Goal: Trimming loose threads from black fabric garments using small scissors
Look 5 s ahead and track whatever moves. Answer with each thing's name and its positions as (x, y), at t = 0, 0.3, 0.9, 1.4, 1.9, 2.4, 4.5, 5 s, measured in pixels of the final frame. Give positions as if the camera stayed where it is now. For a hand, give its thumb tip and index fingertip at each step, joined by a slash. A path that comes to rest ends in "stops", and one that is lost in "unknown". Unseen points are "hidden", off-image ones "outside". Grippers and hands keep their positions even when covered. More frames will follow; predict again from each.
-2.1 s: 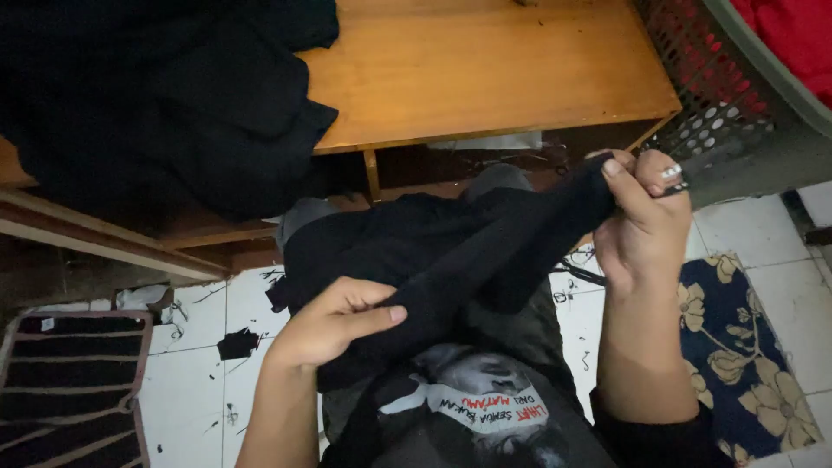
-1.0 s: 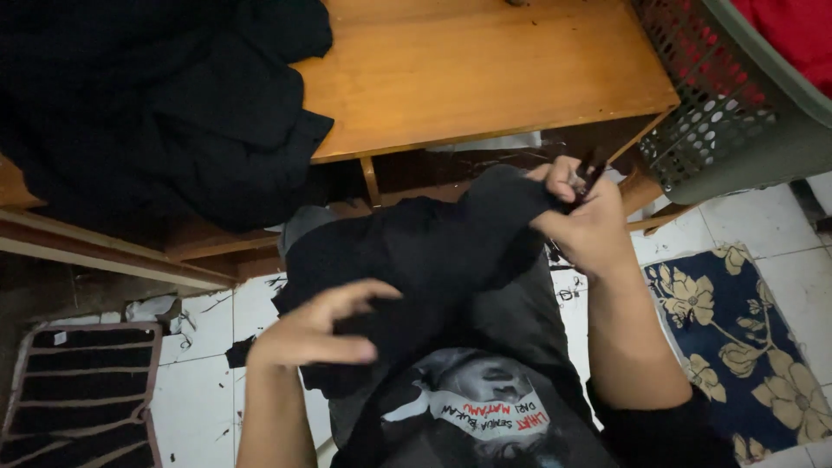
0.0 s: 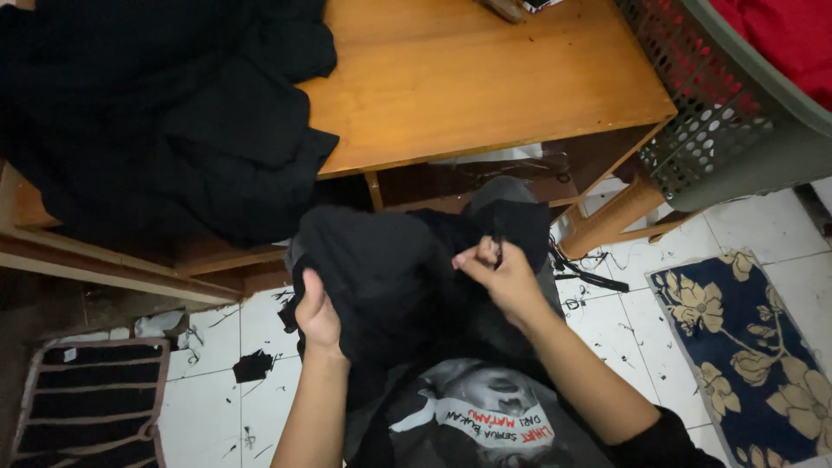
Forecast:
black garment: (403, 279) (402, 280) (428, 268) (412, 291) (424, 299) (423, 320) (389, 302) (383, 288)
small black thread snips: (499, 247) (497, 248) (649, 172) (502, 249) (566, 243) (661, 253) (727, 249) (752, 296)
left hand: (300, 270)/(336, 244) (346, 315)/(351, 261) (326, 279)/(364, 273) (343, 301)/(367, 282) (317, 289)/(329, 276) (298, 314)/(307, 289) unknown
right hand: (459, 260)/(493, 266) (467, 238)/(478, 257) (582, 158)/(620, 196) (481, 242)/(498, 270) (514, 251)/(551, 268) (608, 257)/(626, 264) (655, 264)/(645, 253) (697, 284)/(699, 291)

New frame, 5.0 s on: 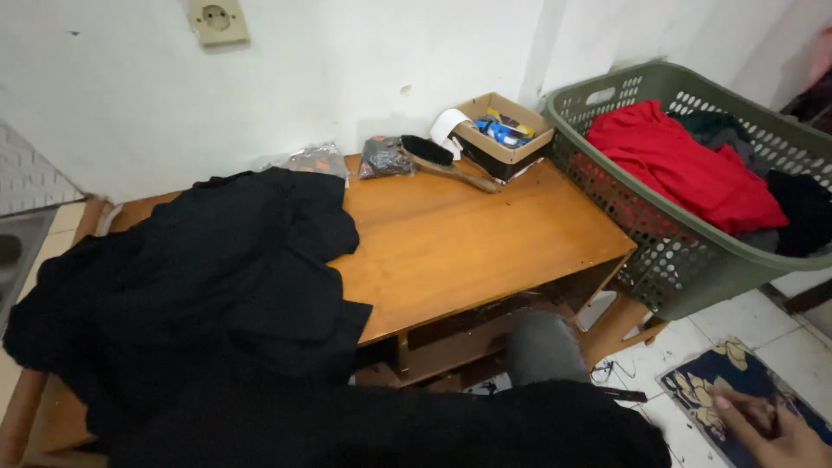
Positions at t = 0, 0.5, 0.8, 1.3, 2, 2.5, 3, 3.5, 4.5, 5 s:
black garment: (430, 466) (425, 450) (415, 456) (411, 455) (460, 437) (455, 467) (472, 429) (437, 463) (435, 455) (431, 456)
small black thread snips: (772, 413) (536, 404) (488, 390) (460, 392) (646, 351) (642, 368) (638, 346) (615, 346) (627, 357) (621, 354)
right hand: (719, 408)/(724, 413) (515, 415)/(527, 415) (471, 405)/(463, 402) (452, 410)/(446, 410) (590, 352)/(624, 371) (591, 360)/(620, 386) (588, 350)/(617, 364) (566, 348)/(595, 366) (579, 359)/(606, 379) (577, 354)/(603, 374)

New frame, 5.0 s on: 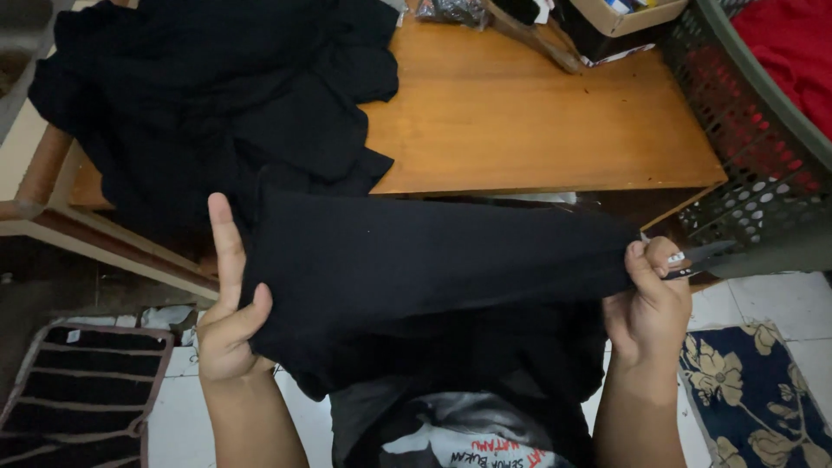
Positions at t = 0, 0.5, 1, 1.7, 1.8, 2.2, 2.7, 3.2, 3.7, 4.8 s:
black garment: (435, 292) (437, 290) (433, 307) (443, 325) (450, 328) (456, 332) (422, 310) (465, 331) (455, 325) (428, 330)
small black thread snips: (694, 261) (687, 262) (645, 243) (575, 282) (539, 282) (443, 270) (570, 252) (568, 269) (575, 267) (599, 318)
left hand: (277, 295)/(232, 198) (287, 297)/(241, 200) (275, 317)/(251, 217) (297, 283)/(305, 241) (311, 288)/(327, 253) (282, 288)/(289, 245) (288, 254)/(292, 217) (474, 325)/(462, 300) (403, 270)/(413, 281) (81, 277)/(96, 309)
right hand: (635, 250)/(659, 278) (633, 247)/(657, 279) (617, 264)/(614, 265) (556, 280)/(548, 300) (513, 281)/(507, 295) (422, 295)/(454, 289) (513, 261)/(554, 279) (509, 289)/(548, 302) (516, 278)/(557, 299) (531, 325)/(577, 339)

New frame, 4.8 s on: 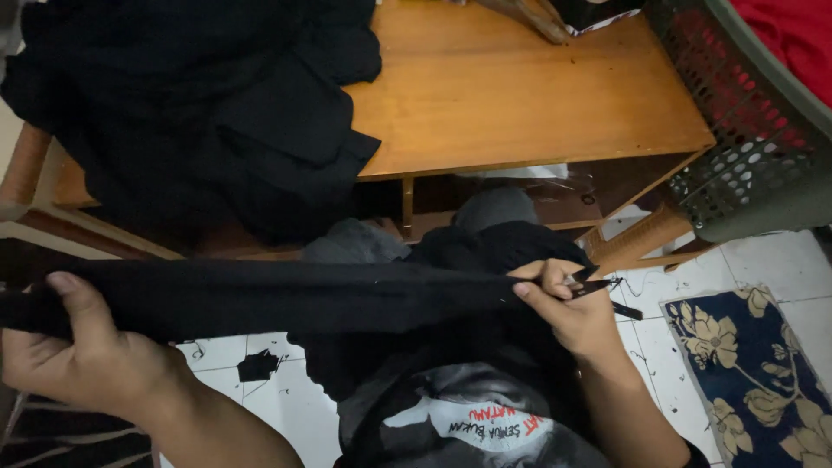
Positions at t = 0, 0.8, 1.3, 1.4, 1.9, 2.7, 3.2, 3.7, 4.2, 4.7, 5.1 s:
black garment: (416, 306) (424, 298) (382, 312) (383, 307) (376, 309) (407, 299) (411, 300) (448, 295) (457, 294) (464, 293) (473, 287)
small black thread snips: (588, 283) (573, 368) (517, 412) (516, 408) (408, 425) (500, 374) (499, 373) (551, 407) (576, 363) (563, 352) (540, 426)
left hand: (56, 272)/(74, 303) (111, 309)/(134, 284) (131, 299)/(126, 294) (139, 300)/(132, 294) (133, 306)/(138, 291) (167, 240)/(179, 216) (193, 228)/(202, 212) (356, 307)/(346, 275) (435, 358)/(431, 352) (430, 344)/(434, 346) (438, 340)/(445, 342)
right hand: (521, 295)/(567, 305) (487, 384)/(549, 363) (445, 416)/(487, 407) (451, 429)/(494, 399) (356, 429)/(404, 402) (411, 371)/(468, 372) (419, 364)/(474, 370) (449, 369)/(504, 380) (471, 355)/(519, 357) (475, 347)/(528, 363) (469, 340)/(499, 371)

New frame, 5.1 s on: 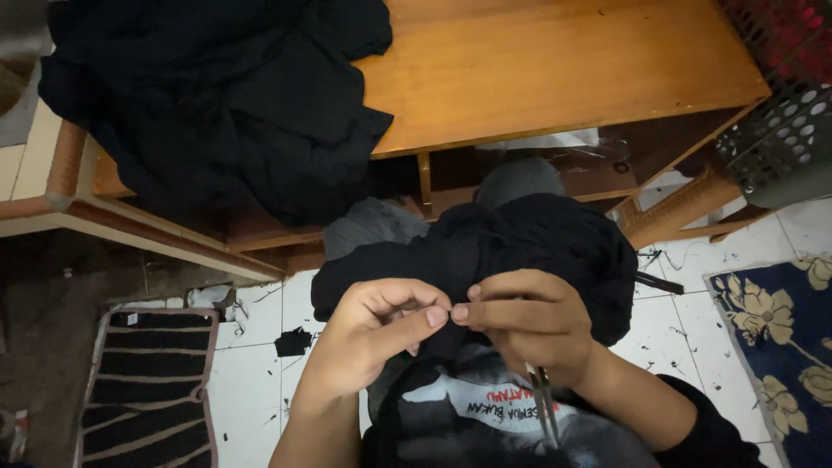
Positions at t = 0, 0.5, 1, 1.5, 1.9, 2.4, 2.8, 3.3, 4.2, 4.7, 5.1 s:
black garment: (474, 260) (475, 266) (480, 258) (485, 258) (485, 259) (492, 253) (494, 254) (487, 262) (479, 282) (497, 279) (486, 267)
small black thread snips: (542, 400) (550, 397) (565, 345) (569, 284) (575, 303) (546, 305) (522, 285) (523, 278) (538, 254) (571, 174) (516, 258)
left hand: (439, 314)/(449, 316) (431, 312)/(442, 310) (445, 330)/(439, 320) (454, 328)/(453, 312) (454, 312)/(460, 311) (443, 304)/(452, 313) (424, 282)/(434, 292) (411, 254)/(427, 272) (399, 359)/(388, 386) (446, 299)/(404, 301) (386, 259)/(337, 288)
right hand: (470, 314)/(500, 345) (483, 314)/(508, 343) (464, 342)/(540, 345) (485, 324)/(542, 319) (484, 323)/(541, 330) (475, 323)/(540, 320) (465, 305)/(520, 303) (462, 295)/(520, 303) (474, 259)/(527, 273) (463, 159)/(526, 205) (465, 248)/(515, 269)

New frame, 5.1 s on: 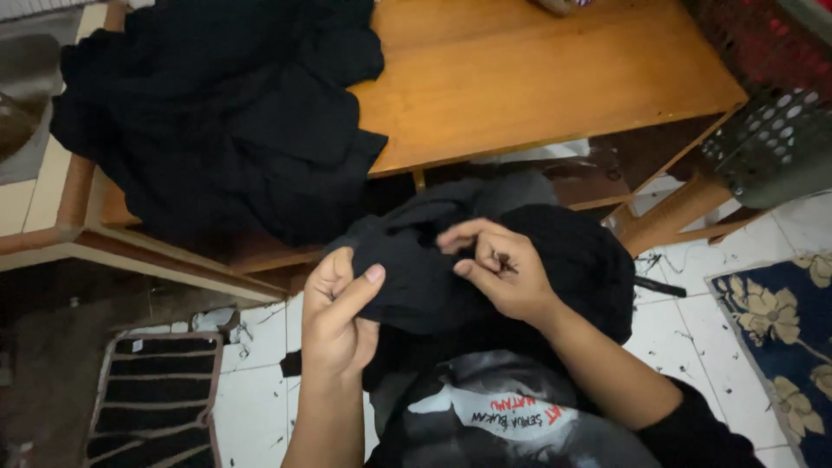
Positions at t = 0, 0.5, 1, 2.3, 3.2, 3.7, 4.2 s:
black garment: (474, 273) (457, 269) (455, 269) (460, 264) (466, 277) stops
small black thread snips: (503, 263) (562, 308) (572, 264) (582, 295) (556, 300) (586, 285) (512, 352)
left hand: (379, 269)/(332, 299) (321, 262)/(320, 261) (375, 301)/(328, 261) (389, 307)/(343, 269) (379, 309)/(356, 275) (393, 305)/(392, 252) (422, 313)/(419, 252)
right hand: (454, 255)/(503, 273) (481, 277)/(542, 312) (501, 242)/(548, 282) (502, 281)/(537, 296) (465, 272)/(529, 291) (500, 249)/(544, 280) (434, 295)/(493, 313)

